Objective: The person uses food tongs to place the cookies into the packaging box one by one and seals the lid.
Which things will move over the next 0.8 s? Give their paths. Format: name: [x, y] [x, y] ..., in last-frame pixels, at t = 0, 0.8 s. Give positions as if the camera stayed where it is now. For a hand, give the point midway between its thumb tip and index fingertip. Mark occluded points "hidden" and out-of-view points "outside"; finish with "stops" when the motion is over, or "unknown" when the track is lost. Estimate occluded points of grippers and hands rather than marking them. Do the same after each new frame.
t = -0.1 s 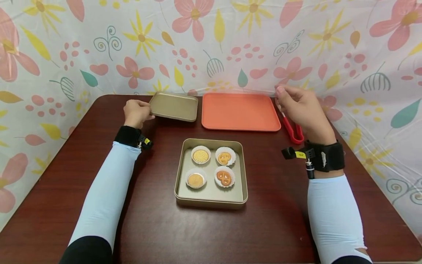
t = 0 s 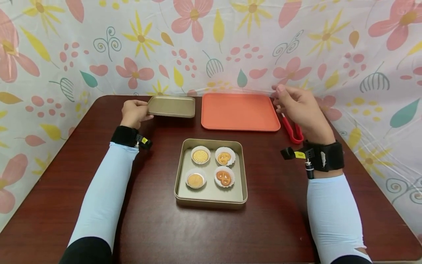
square gold tin lid: [171, 106] [181, 86]
left hand: [154, 106] [157, 91]

